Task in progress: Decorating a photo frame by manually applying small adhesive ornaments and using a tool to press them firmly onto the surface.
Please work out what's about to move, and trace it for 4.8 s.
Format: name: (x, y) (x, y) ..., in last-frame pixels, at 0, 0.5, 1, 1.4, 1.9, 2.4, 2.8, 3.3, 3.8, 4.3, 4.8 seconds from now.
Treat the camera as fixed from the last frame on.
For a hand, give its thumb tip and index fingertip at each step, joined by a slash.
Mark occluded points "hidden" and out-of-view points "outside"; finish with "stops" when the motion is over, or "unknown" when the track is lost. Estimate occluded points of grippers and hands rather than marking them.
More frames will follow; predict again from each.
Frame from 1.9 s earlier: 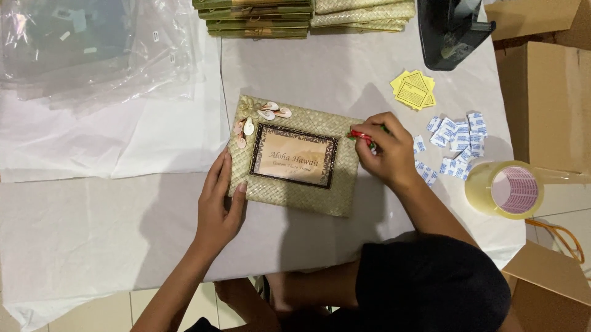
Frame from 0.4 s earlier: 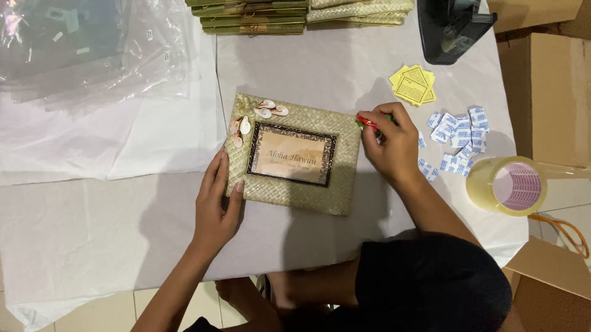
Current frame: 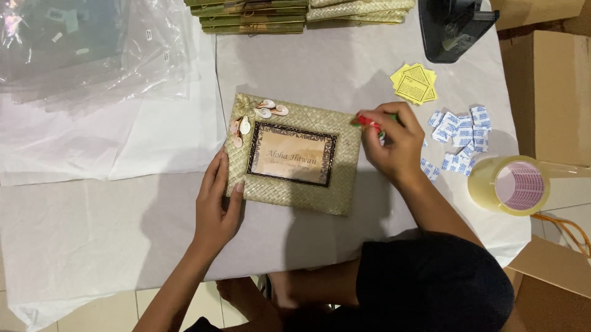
small red multicolored cloth: (368, 123) (365, 122) (368, 118) (349, 126) (346, 165) (330, 202) (343, 130) (338, 164) (338, 198) (351, 120) (340, 156)
left hand: (240, 184)/(226, 152) (239, 184)/(224, 152) (239, 184)/(223, 153) (271, 205)/(226, 151) (271, 203)/(226, 151) (268, 201)/(227, 152) (269, 202)/(227, 152) (268, 197)/(226, 152) stops
right hand: (370, 116)/(361, 112) (367, 121)/(357, 116) (374, 119)/(366, 113) (353, 131)/(345, 126) (353, 172)/(350, 173) (331, 204)/(331, 205) (346, 136)/(339, 127) (343, 165)/(337, 162) (344, 200)/(338, 197) (355, 124)/(349, 117) (347, 162)/(342, 157)

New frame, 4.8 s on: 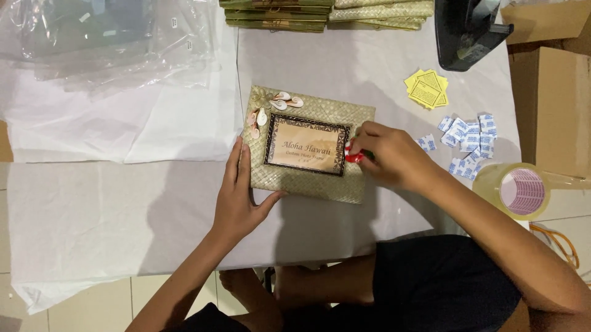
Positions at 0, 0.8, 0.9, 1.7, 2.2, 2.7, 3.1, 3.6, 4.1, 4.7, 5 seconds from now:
small red multicolored cloth: (355, 154) (351, 168) (363, 126) (355, 161) (365, 123) (361, 130) (355, 170) (356, 201) (358, 144) (350, 192) (360, 123)
right hand: (361, 161)/(356, 155) (348, 182)/(344, 177) (369, 129)/(362, 124) (363, 165)/(353, 161) (369, 125)/(360, 117) (371, 139)/(364, 131) (365, 175)/(353, 170) (364, 205)/(350, 205) (363, 151)/(357, 140) (360, 194)/(346, 192) (370, 128)/(360, 117)

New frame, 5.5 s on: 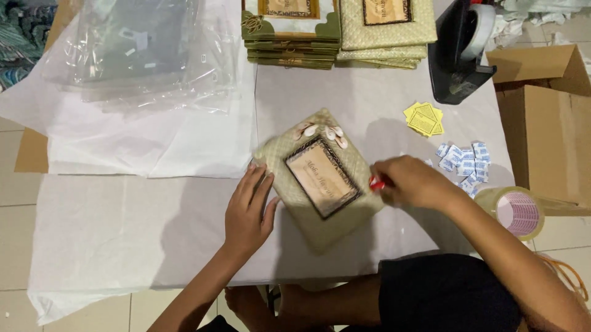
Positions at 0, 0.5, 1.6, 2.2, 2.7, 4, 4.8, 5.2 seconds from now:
woven photo frame with flip-flop ornaments: (320, 179) (324, 165) (322, 167) stops
small red multicolored cloth: (377, 183) (357, 206) (356, 167) (346, 209) (381, 143) (352, 194) (340, 234) (370, 144)
left hand: (276, 198)/(273, 174) (304, 230)/(293, 178) (303, 223)/(291, 184) (303, 223)/(292, 185) (303, 223)/(292, 186) stops
right hand: (383, 194)/(381, 187) (361, 215)/(346, 212) (363, 174)/(357, 170) (345, 214)/(342, 207) (377, 145)/(375, 135) (349, 201)/(344, 194) (339, 242)/(334, 242) (377, 145)/(372, 130)

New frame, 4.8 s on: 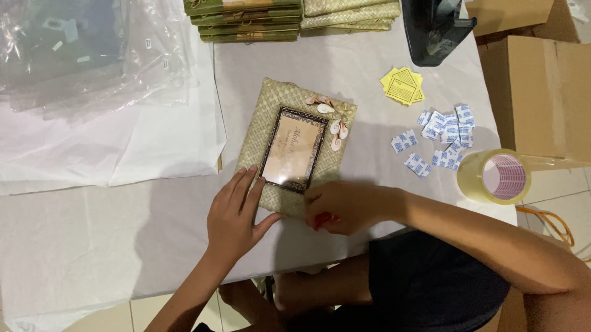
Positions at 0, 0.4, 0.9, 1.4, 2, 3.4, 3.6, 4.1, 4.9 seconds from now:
small red multicolored cloth: (322, 219) (345, 119) (334, 126) (346, 112) (335, 126) (317, 172) (316, 188) (314, 223) (335, 123)
right hand: (322, 227)/(317, 228) (352, 120)/(345, 105) (331, 131)/(333, 115) (352, 108)/(343, 100) (344, 120)/(336, 119) (329, 181)/(323, 180) (327, 194)/(317, 196) (314, 227)/(306, 228) (335, 130)/(338, 115)

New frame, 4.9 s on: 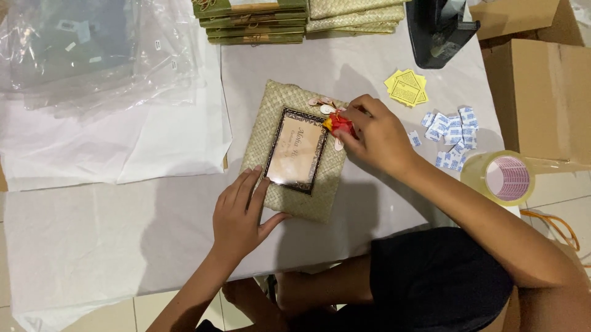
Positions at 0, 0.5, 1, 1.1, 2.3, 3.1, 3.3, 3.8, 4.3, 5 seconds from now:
small red multicolored cloth: (339, 124) (343, 110) (336, 119) (335, 120) (363, 108) (355, 117) (368, 118) (349, 118) (346, 118) (368, 101)
right hand: (339, 131)/(342, 116) (354, 111)/(346, 102) (349, 122)/(342, 120) (348, 124)/(341, 121) (372, 104)/(360, 103) (355, 118)/(352, 115) (367, 119)/(366, 115) (356, 114)/(347, 114) (356, 114)/(342, 111) (374, 102)/(369, 89)

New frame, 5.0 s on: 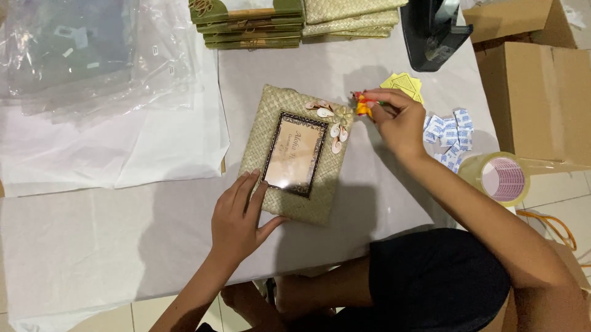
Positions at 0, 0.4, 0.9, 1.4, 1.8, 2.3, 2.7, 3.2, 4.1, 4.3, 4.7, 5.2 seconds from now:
small red multicolored cloth: (364, 105) (342, 121) (362, 106) (347, 117) (363, 105) (351, 118) (360, 99) (352, 114) (356, 108) (366, 99) (334, 142) (342, 136)
right hand: (370, 106)/(365, 93) (351, 119)/(335, 117) (366, 106)/(361, 95) (355, 119)/(344, 114) (367, 103)/(362, 96) (362, 117)/(346, 111) (371, 98)/(362, 87) (358, 114)/(349, 109) (363, 106)/(362, 97) (375, 97)/(373, 85) (343, 137)/(333, 137) (354, 127)/(341, 125)

